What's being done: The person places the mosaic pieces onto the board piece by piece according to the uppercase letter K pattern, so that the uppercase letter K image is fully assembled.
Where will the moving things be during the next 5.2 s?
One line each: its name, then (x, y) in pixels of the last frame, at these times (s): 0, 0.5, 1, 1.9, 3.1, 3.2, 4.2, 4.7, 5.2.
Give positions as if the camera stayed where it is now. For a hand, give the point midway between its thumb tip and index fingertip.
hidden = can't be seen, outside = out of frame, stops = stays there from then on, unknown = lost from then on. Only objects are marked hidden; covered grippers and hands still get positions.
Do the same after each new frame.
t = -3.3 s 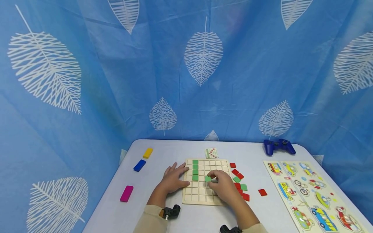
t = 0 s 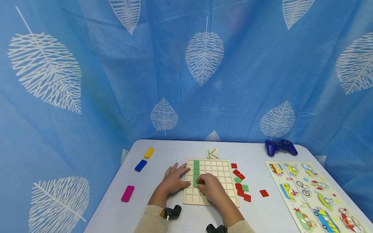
green square mosaic tile: (245, 188) (245, 188) (246, 187) (248, 185) (247, 182) (242, 181) (209, 186) (199, 187) (195, 187)
right hand: (198, 187) (202, 180) (226, 180) (248, 187) (248, 184) (243, 184) (210, 190) (201, 189) (196, 190)

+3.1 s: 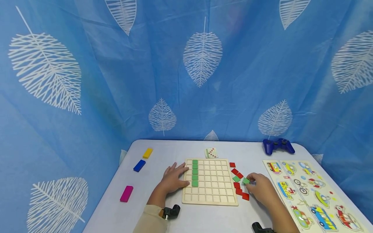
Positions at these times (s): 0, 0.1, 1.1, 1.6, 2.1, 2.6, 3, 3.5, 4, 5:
green square mosaic tile: (246, 181) (241, 180) (208, 186) (199, 187) (194, 187) stops
right hand: (247, 183) (242, 183) (210, 190) (200, 190) (196, 190) (195, 191) (196, 191) (195, 191) (197, 187) (238, 183)

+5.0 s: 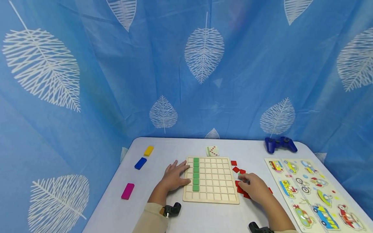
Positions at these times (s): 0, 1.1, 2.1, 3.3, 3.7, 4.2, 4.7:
green square mosaic tile: hidden (246, 180) (235, 176) (196, 195) stops
right hand: (240, 182) (249, 183) (238, 179) (200, 199) stops

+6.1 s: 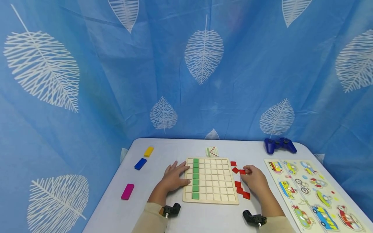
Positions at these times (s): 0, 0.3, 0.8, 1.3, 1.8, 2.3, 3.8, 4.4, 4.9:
red square mosaic tile: (242, 172) (243, 172) (242, 173) (240, 171) (229, 171) (216, 172) (202, 176) stops
right hand: (244, 174) (244, 174) (244, 176) (241, 174) (229, 173) (216, 173) (203, 178) (203, 179) (207, 174)

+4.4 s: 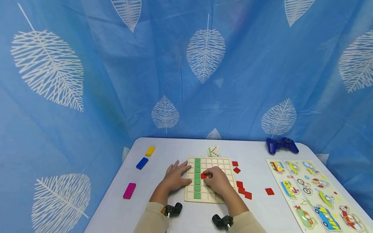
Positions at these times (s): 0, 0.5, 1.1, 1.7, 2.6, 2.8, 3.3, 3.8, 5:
red square mosaic tile: (237, 170) (237, 170) (237, 170) (237, 170) (238, 170) (239, 170) (230, 167) (217, 167) (210, 171)
right hand: (204, 178) (209, 174) (237, 169) (239, 173) (240, 172) (240, 172) (231, 168) (218, 168) (211, 172)

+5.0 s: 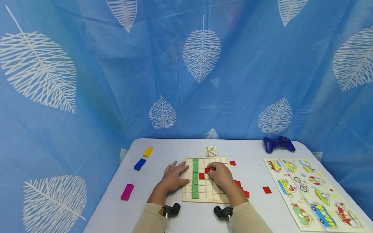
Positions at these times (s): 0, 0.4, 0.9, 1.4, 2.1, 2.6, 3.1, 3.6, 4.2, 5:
red square mosaic tile: (233, 163) (233, 163) (233, 163) (233, 163) (233, 162) (233, 161) (230, 158) (219, 158) (213, 164) (212, 165)
right hand: (209, 171) (209, 171) (225, 163) (235, 162) (235, 164) (235, 163) (231, 160) (220, 160) (214, 165) (214, 166)

